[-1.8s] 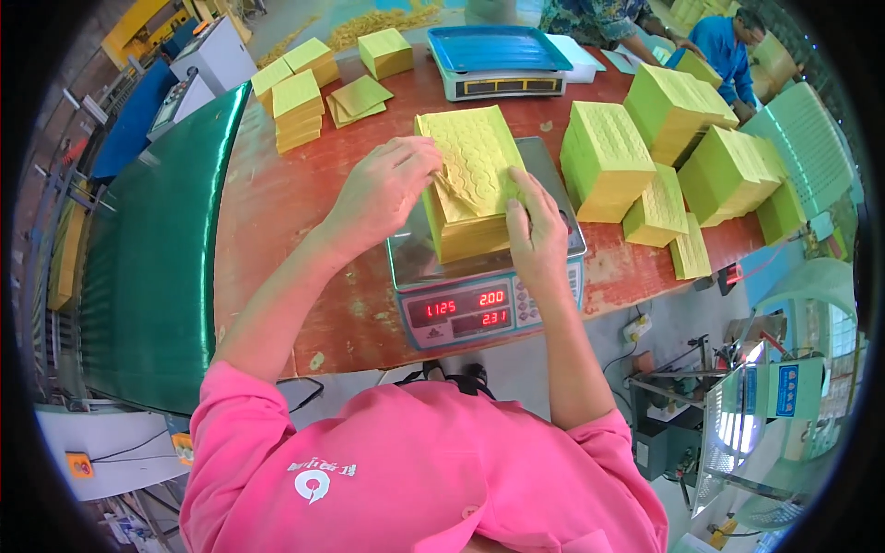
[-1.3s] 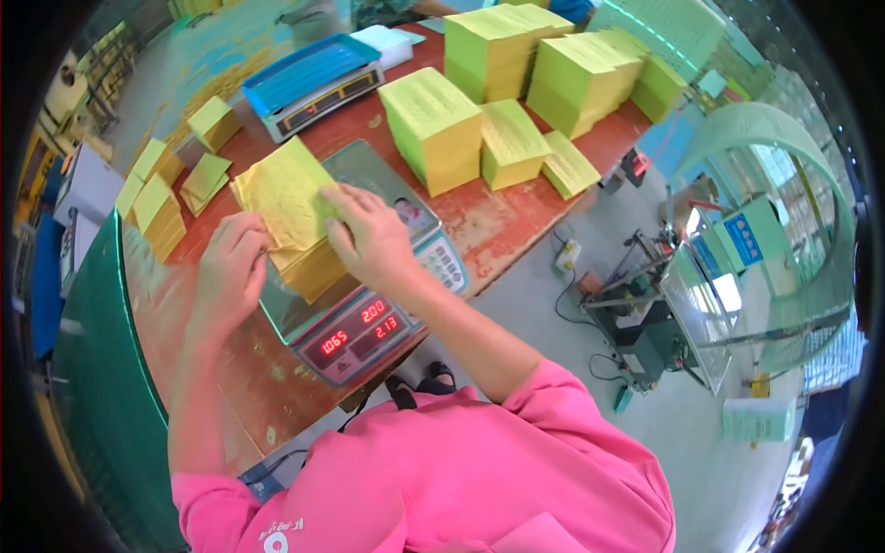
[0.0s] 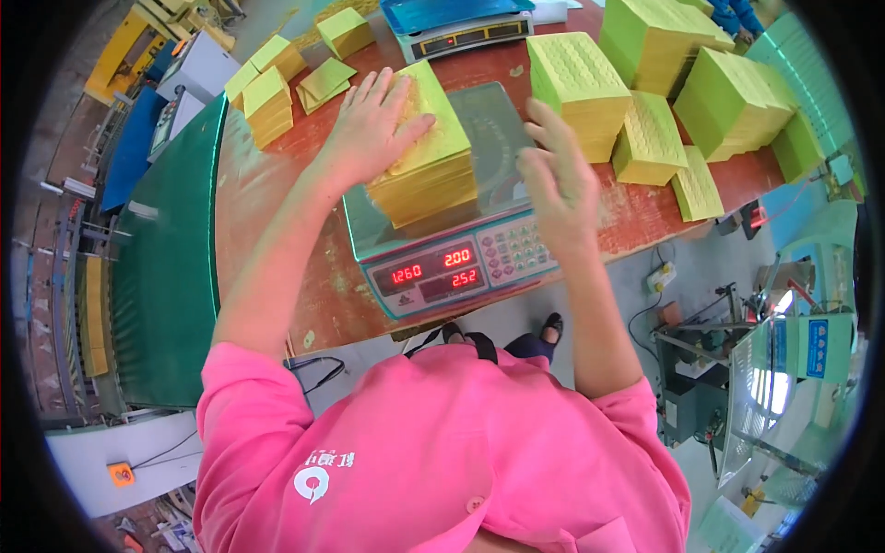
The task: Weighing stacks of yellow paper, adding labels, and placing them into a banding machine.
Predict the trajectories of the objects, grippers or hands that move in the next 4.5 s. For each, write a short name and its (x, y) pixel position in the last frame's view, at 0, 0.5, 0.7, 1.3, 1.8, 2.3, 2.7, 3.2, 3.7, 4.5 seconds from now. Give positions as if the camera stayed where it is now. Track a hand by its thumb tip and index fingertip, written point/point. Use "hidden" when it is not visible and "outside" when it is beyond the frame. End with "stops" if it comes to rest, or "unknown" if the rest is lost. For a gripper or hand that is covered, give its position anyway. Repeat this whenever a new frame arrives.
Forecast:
medium yellow paper stack: (649, 140) (649, 140) (649, 140) (649, 140) (621, 142) (633, 244) (659, 217) (645, 207) (647, 178) (675, 192)
thin yellow paper stack: (696, 185) (696, 185) (696, 185) (687, 202) (701, 188) stops
left hand: (422, 120)/(398, 76) (398, 128)/(385, 91) (448, 113)/(437, 62) (671, 227)/(666, 198) (638, 98)/(624, 80) (663, 210)/(653, 165) (642, 215)/(625, 194) (638, 203)/(623, 196) (626, 236)/(616, 180) (666, 247)/(657, 204)
right hand: (525, 158)/(534, 115) (664, 254)/(657, 249) (714, 224)/(712, 215) (701, 239)/(702, 232) (718, 212)/(721, 202) (655, 260)/(635, 258) (684, 237)/(683, 230) (664, 216)/(660, 197) (659, 243)/(677, 193) (669, 249)/(667, 220)

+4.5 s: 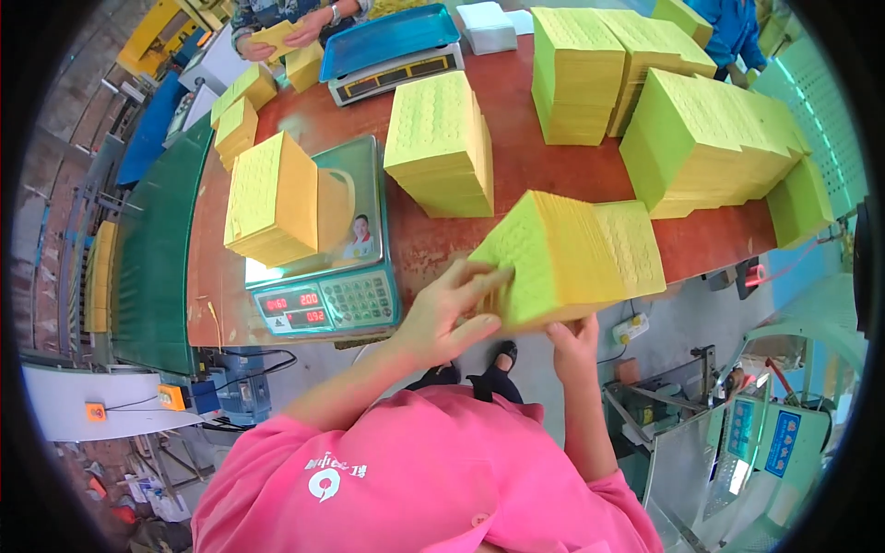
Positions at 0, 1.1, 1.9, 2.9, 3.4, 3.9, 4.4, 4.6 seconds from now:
medium yellow paper stack: (546, 260) (523, 304) (203, 290) (254, 137) stops
thin yellow paper stack: (631, 249) (631, 249) (631, 249) (631, 249) (631, 249) (622, 239) (590, 294) (569, 281)
left hand: (498, 326)/(500, 275) (508, 319)/(506, 284) (199, 301)/(208, 287) (240, 273)/(250, 274) (421, 395)/(428, 386) (636, 290)/(659, 256) (575, 299)/(586, 254) (546, 286)/(540, 254)
right hand: (543, 322)/(559, 285) (596, 325)/(569, 284) (485, 297)/(478, 289) (464, 324)/(462, 313) (484, 452)/(480, 446) (531, 442)/(527, 434) (597, 353)/(591, 337) (580, 315)/(587, 300)

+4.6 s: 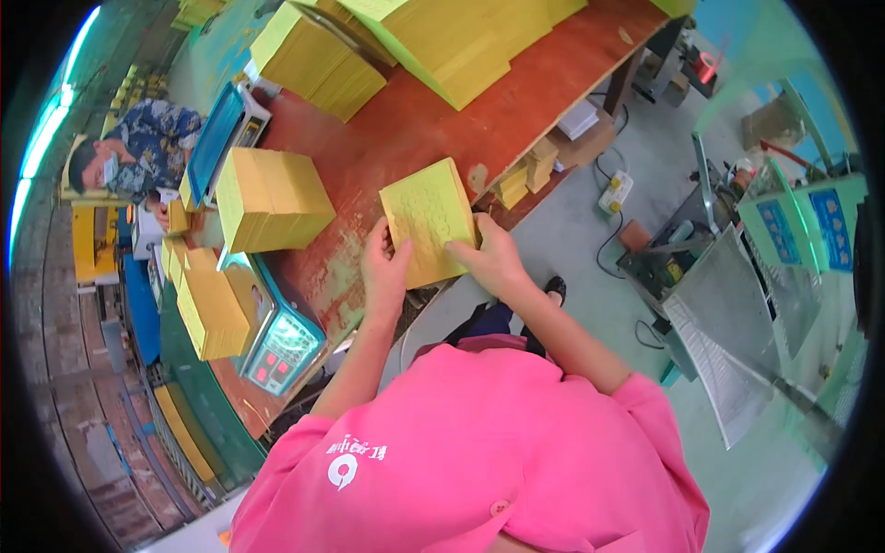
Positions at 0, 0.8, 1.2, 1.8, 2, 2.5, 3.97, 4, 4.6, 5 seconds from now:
thin yellow paper stack: (430, 221) (378, 193) (386, 187) (402, 179) (400, 187) (413, 196) (324, 282) stops
left hand: (410, 240)/(395, 215) (357, 235)/(335, 216) (374, 217)/(351, 183) (398, 208)/(374, 184) (392, 215)/(371, 198) (395, 232)/(381, 214) (355, 352)/(367, 338) (353, 362)/(364, 353) (498, 414)/(501, 395) (637, 442)/(656, 424)
right hand: (454, 245)/(465, 224) (405, 191)/(398, 154) (419, 183)/(405, 155) (446, 187)/(440, 160) (445, 186)/(440, 156) (456, 189)/(447, 167) (376, 305)/(381, 303) (366, 310)/(373, 311) (531, 402)/(532, 395) (661, 439)/(659, 432)

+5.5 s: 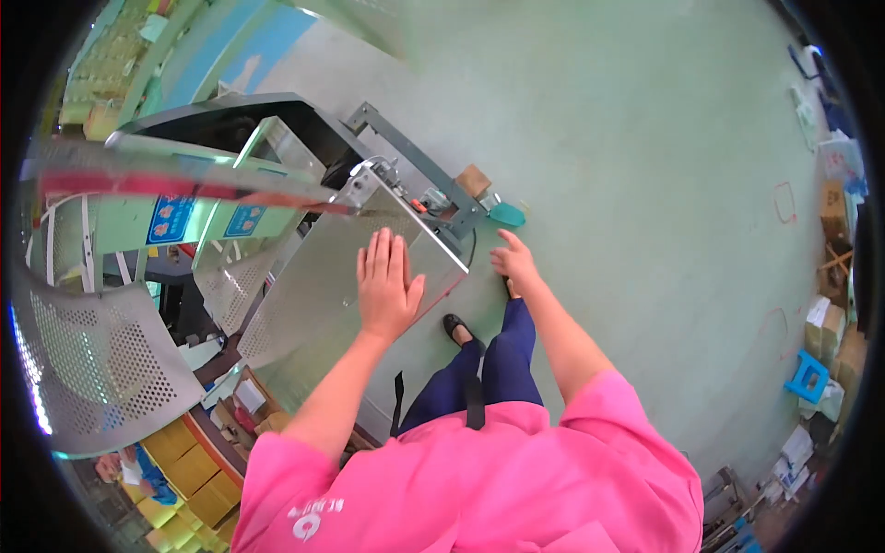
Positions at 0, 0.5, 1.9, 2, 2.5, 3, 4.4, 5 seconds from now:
left hand: (419, 275)/(399, 237) (415, 292)/(394, 256) (370, 424)/(351, 406) (369, 467)/(361, 458) outside outside outside outside
right hand: (497, 250)/(498, 230) (448, 225)/(440, 205) (497, 317)/(493, 313) (474, 342)/(469, 339) (354, 460)/(360, 458) outside outside outside

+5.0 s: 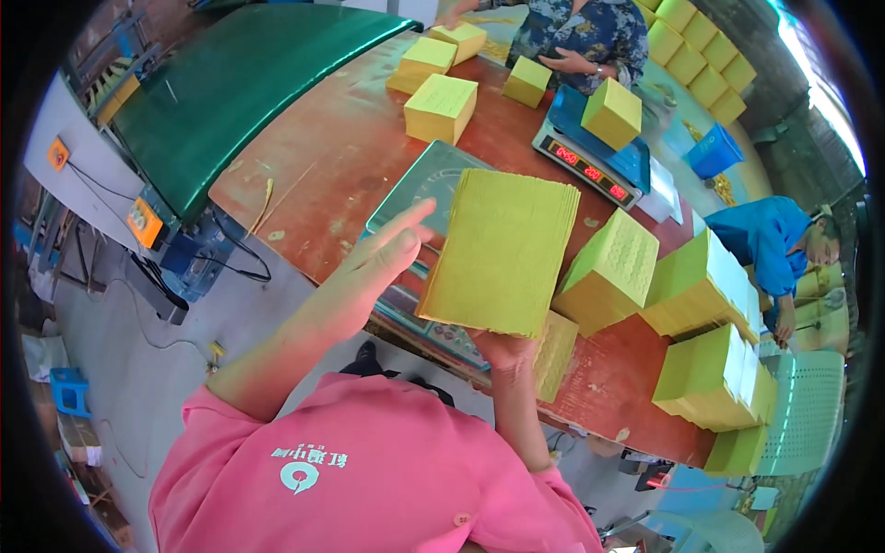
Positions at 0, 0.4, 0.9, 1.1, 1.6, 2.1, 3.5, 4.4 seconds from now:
tall yellow paper stack with wrinkled top sheet: (501, 253) (440, 209) (320, 165) (318, 164) (368, 93) (413, 103) (439, 108) (439, 108)
left hand: (408, 228)/(432, 207) (351, 184)/(392, 180) (284, 170)/(301, 152) (286, 168)/(310, 167) (342, 98)/(354, 73) (397, 143)/(434, 127) (519, 419)/(552, 418) (556, 417)/(594, 400)
right hand: (525, 290)/(497, 269) (487, 263)/(466, 241) (325, 191)/(367, 173) (327, 184)/(364, 175) (353, 200)/(387, 179) (355, 213)/(389, 191) (529, 429)/(521, 425) (614, 424)/(625, 428)

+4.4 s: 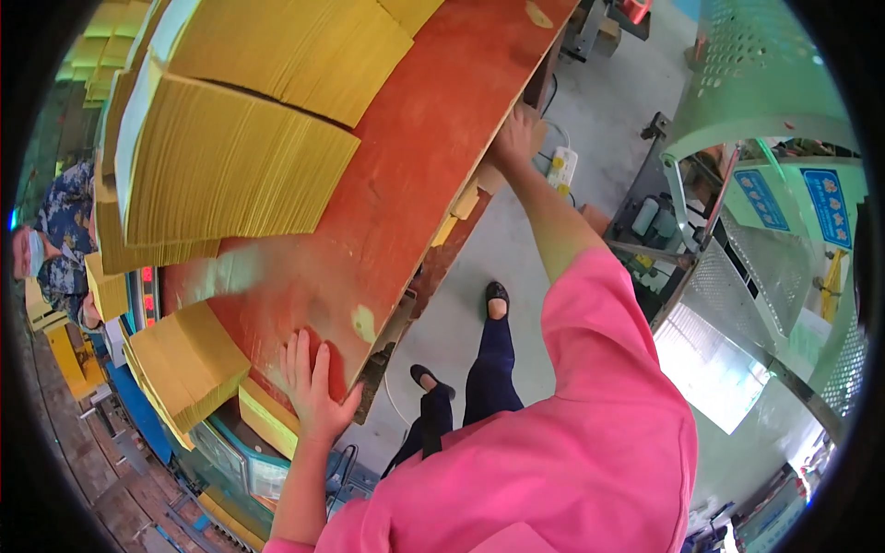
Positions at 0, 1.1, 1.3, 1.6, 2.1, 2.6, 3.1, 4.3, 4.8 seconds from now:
bunch of white paper labels: hidden hidden hidden hidden hidden (548, 123) (414, 412) (267, 477) (257, 469)
left hand: (357, 384)/(325, 344) (372, 379)/(339, 338) (374, 375)/(340, 334) (375, 375)/(342, 333) (364, 391)/(336, 349) (360, 380)/(332, 339) (408, 484)/(356, 400) (260, 486)/(258, 462) (245, 481)/(245, 462)
right hand: (483, 128)/(494, 107) (379, 379)/(373, 369) (384, 382)/(377, 373) (386, 373)/(378, 365) (483, 112)/(479, 107) (549, 141)/(544, 145) (458, 437)/(461, 440) (283, 480)/(286, 474) (251, 449)/(266, 445)

